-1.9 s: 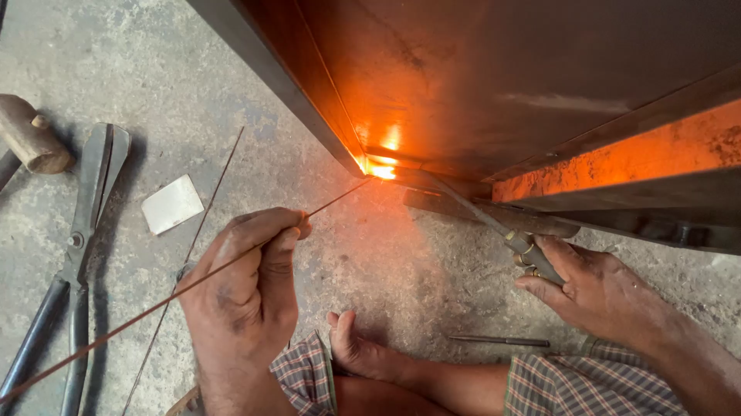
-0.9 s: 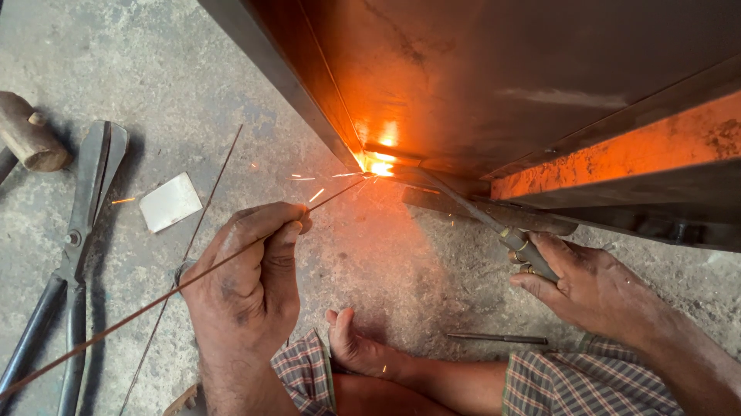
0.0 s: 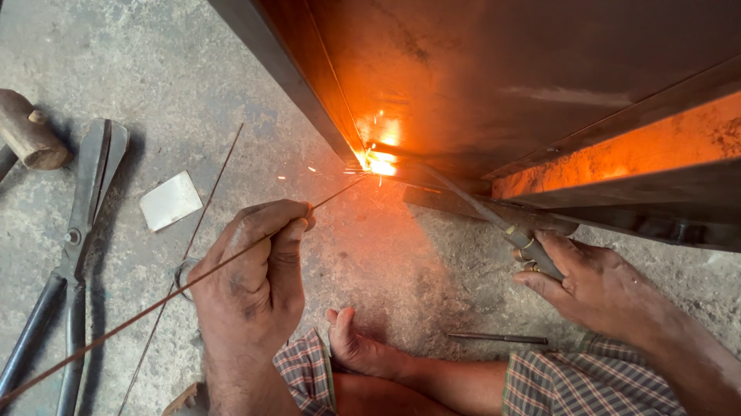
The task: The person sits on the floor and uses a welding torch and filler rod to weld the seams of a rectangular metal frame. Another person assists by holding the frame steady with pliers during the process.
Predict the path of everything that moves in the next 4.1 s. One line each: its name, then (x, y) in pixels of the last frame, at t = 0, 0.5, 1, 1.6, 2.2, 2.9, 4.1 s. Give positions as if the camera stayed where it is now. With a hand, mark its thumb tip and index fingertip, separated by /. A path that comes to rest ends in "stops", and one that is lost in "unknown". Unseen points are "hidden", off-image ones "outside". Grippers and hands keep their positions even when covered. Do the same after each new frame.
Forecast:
gas welding torch: (511, 232) (511, 232) (514, 230) (518, 224) (519, 222) (518, 221) (528, 222)
thin copper-coloured filler rod: (195, 281) (193, 283) (188, 285) (176, 287) (178, 289) (179, 289) (184, 282)
right hand: (533, 283)/(547, 240) (533, 284)/(547, 238) (534, 287)/(546, 235) (530, 281)/(545, 229) (530, 280)/(548, 228) (526, 280)/(542, 229) (536, 281)/(548, 225)

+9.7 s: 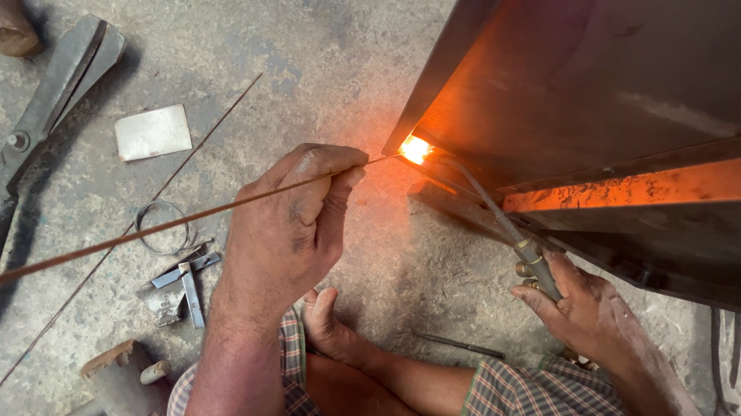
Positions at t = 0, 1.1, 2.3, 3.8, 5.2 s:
gas welding torch: (521, 242) (516, 246) (509, 248) (510, 247) (620, 304)
thin copper-coloured filler rod: (212, 210) (228, 226) (253, 211) (273, 212) (288, 273)
left hand: (357, 171)/(358, 164) (352, 175)/(355, 170) (338, 172)/(343, 168) (345, 173)/(350, 166) (355, 223)/(365, 216)
right hand: (521, 296)/(531, 249) (516, 297)/(530, 258) (513, 302)/(524, 267) (510, 299)/(521, 264) (607, 367)/(632, 331)

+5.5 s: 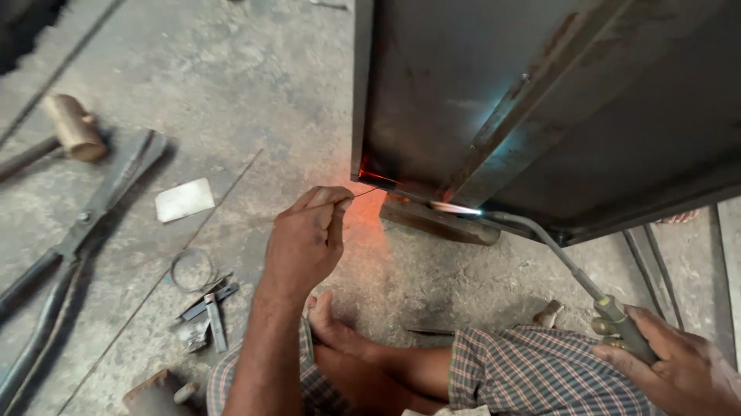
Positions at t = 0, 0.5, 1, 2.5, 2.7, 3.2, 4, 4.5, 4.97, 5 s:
gas welding torch: (600, 298) (671, 330) outside outside outside (729, 322) (712, 325) (685, 347) (685, 344) (688, 342)
thin copper-coloured filler rod: (284, 231) (185, 363) outside (196, 384) (189, 393) (164, 267) (216, 228) (241, 252) (271, 287) (272, 286)
small blue square metal piece: hidden hidden hidden (259, 213) (259, 213) (259, 213) (338, 196) (360, 195) stops
left hand: (339, 206)/(346, 199) (328, 273)/(333, 264) outside (284, 331)/(291, 315) (282, 333)/(289, 318) (200, 252)/(199, 234) (273, 232)/(285, 226) (257, 251)/(265, 235) (291, 276)/(296, 260) (293, 276)/(298, 261)
right hand: (597, 350)/(614, 323) (661, 391)/(685, 355) outside (717, 415)/outside (715, 407)/outside (696, 385)/(726, 358) (653, 369)/(681, 345) (666, 412)/(705, 373) (668, 387)/(699, 351) (668, 384)/(698, 349)

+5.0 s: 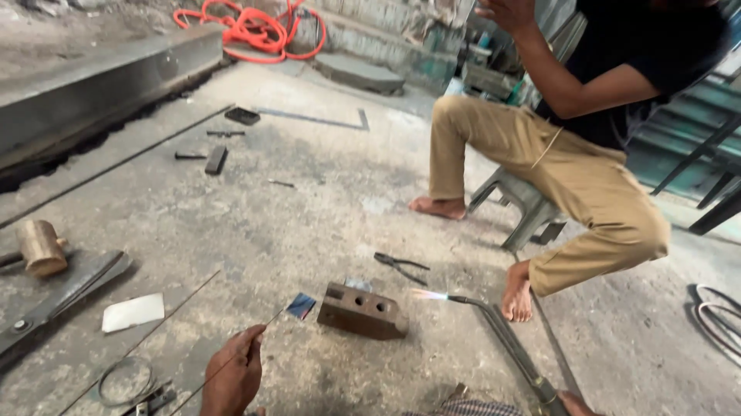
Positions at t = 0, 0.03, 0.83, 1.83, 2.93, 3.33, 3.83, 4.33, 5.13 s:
gas welding torch: (534, 379) (535, 378) (551, 379) (584, 394) outside (580, 401) (574, 396) (585, 387) (589, 363)
thin copper-coloured filler rod: (237, 351) (237, 353) (224, 367) (319, 349) (362, 315) (362, 309) (356, 302) (360, 297) (371, 305)
rectangular sheet-metal frame: (391, 178) (391, 178) (391, 178) (391, 178) (386, 219) (380, 208) (378, 197) (379, 197) (372, 216)
left hand: (257, 339)/(261, 328) (258, 341)/(262, 331) (256, 337)/(259, 327) (316, 348)/(305, 346) (344, 308)/(349, 286) (346, 308)/(351, 288) (343, 305)/(351, 284) (347, 296)/(355, 282) (361, 305)/(362, 297)
right hand: (535, 414)/(544, 385) (534, 413)/(544, 384) outside/(559, 393) outside/(596, 415) outside outside/(580, 409) (583, 402)/(575, 409) (601, 389)/(580, 389) (581, 372)/(571, 389)

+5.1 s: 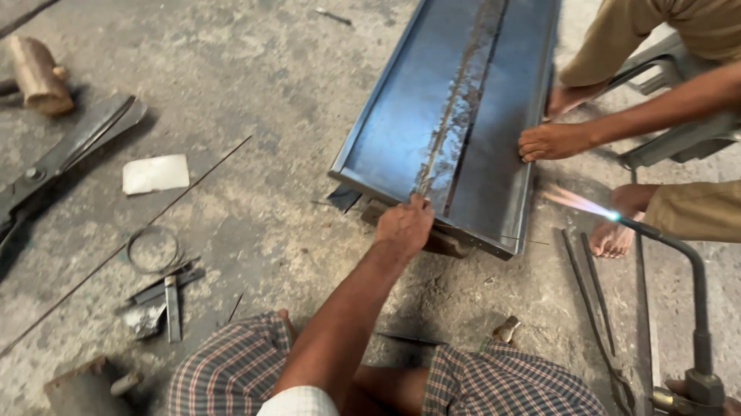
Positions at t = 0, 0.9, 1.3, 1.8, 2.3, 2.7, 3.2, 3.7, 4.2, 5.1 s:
gas welding torch: (702, 352) (691, 365) (627, 354) (514, 249) (469, 241) (470, 246) (467, 244) stops
thin copper-coloured filler rod: (428, 222) (153, 288) (84, 193) (163, 151) (215, 160) (228, 168) (230, 167) (235, 166) stops
rectangular sheet-metal frame: (463, 104) (385, 137) stops
left hand: (416, 220)/(420, 209) (244, 248)/(236, 252) (85, 208)/(125, 224) (212, 140)/(248, 147) (241, 153)/(248, 157) (259, 166)/(264, 173) (261, 164)/(268, 173) (266, 165)/(271, 172) stops
right hand: (684, 361)/(653, 365) outside/(677, 408) outside/(623, 395) (514, 294)/(529, 281) (468, 281)/(481, 266) (470, 286)/(481, 267) (466, 285)/(475, 267) (465, 283)/(473, 265) (460, 279)/(467, 265) (463, 279)/(468, 258)

